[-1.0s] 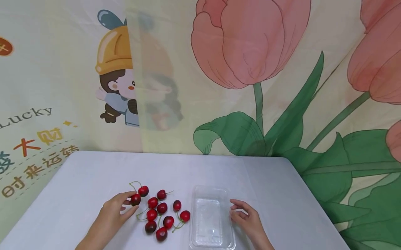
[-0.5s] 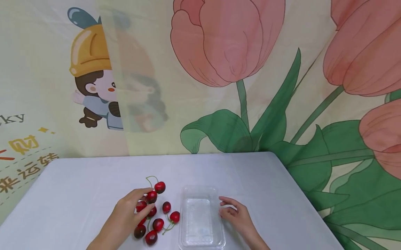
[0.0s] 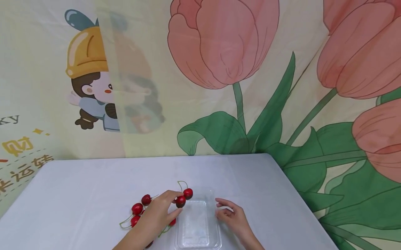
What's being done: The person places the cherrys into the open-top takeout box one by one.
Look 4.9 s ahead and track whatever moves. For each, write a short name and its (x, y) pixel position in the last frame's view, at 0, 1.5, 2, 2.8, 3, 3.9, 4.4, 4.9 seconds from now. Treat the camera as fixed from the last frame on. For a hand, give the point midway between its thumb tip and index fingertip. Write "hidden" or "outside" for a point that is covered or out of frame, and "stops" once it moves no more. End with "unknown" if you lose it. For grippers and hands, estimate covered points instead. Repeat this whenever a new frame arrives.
pair of cherries joined by stems: (184, 197) (194, 202) (193, 202) stops
pair of bright red cherries: (137, 215) (137, 215) (137, 215) (137, 215) (137, 215) (136, 215) (129, 210) (146, 201)
left hand: (181, 205) (187, 205) (186, 205) (126, 208) (123, 218) (123, 222) (117, 214) (134, 203)

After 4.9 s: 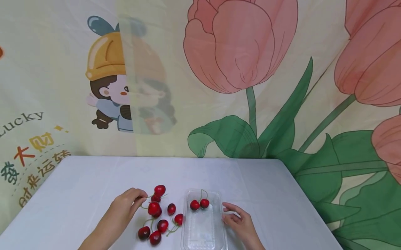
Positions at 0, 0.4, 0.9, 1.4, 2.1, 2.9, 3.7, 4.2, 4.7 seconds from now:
pair of bright red cherries: (157, 199) (181, 197) (198, 208) (198, 214) (196, 216) (198, 219) stops
left hand: (145, 201) (171, 198) (191, 205) (193, 211) (192, 210) (179, 211) (142, 240) (141, 241) (139, 234)

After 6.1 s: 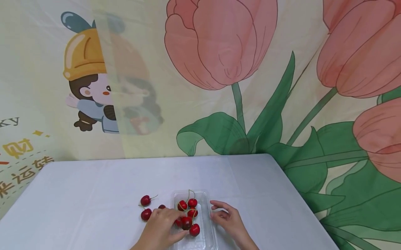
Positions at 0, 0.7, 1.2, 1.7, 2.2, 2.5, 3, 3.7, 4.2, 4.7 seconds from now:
pair of dark red cherries: (190, 226) (187, 230) (186, 232) (186, 237) stops
left hand: (186, 228) (183, 229) (182, 230) (183, 231) (183, 231) (183, 231) (162, 225) (153, 232) (153, 233) (150, 233)

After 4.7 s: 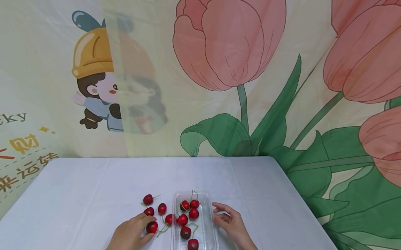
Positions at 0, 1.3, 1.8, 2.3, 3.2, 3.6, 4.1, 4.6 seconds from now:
pair of red cherries: (157, 218) (154, 210) (158, 210) (168, 208) (190, 224) (192, 228) stops
left hand: (152, 232) (152, 219) (155, 216) (166, 215) (191, 229) (193, 236) stops

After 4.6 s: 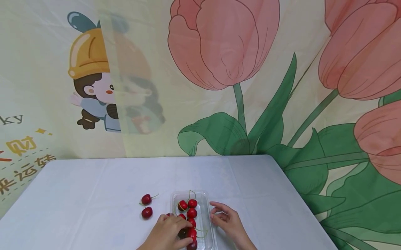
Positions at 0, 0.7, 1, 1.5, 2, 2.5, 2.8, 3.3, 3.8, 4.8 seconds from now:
single dark red cherry: (147, 212) (147, 212) (147, 212) (147, 212) (148, 213) (150, 212) (155, 209) (163, 209) (177, 216) (185, 222)
left hand: (190, 236) (177, 221) (161, 215) (146, 212) (147, 216) (148, 215) (153, 213) (163, 215) (177, 220) (184, 226)

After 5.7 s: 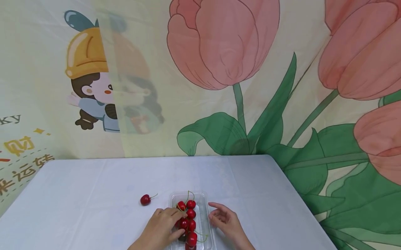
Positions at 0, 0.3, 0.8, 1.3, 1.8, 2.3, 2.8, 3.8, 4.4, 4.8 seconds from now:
single dark red cherry with stem: (145, 200) (145, 200) (145, 200) (145, 200) (144, 200) (144, 201) (150, 200) (175, 231) (181, 242) (181, 244)
left hand: (184, 227) (180, 216) (160, 199) (146, 200) (144, 203) (144, 204) (150, 203) (175, 234) (179, 246) (180, 246)

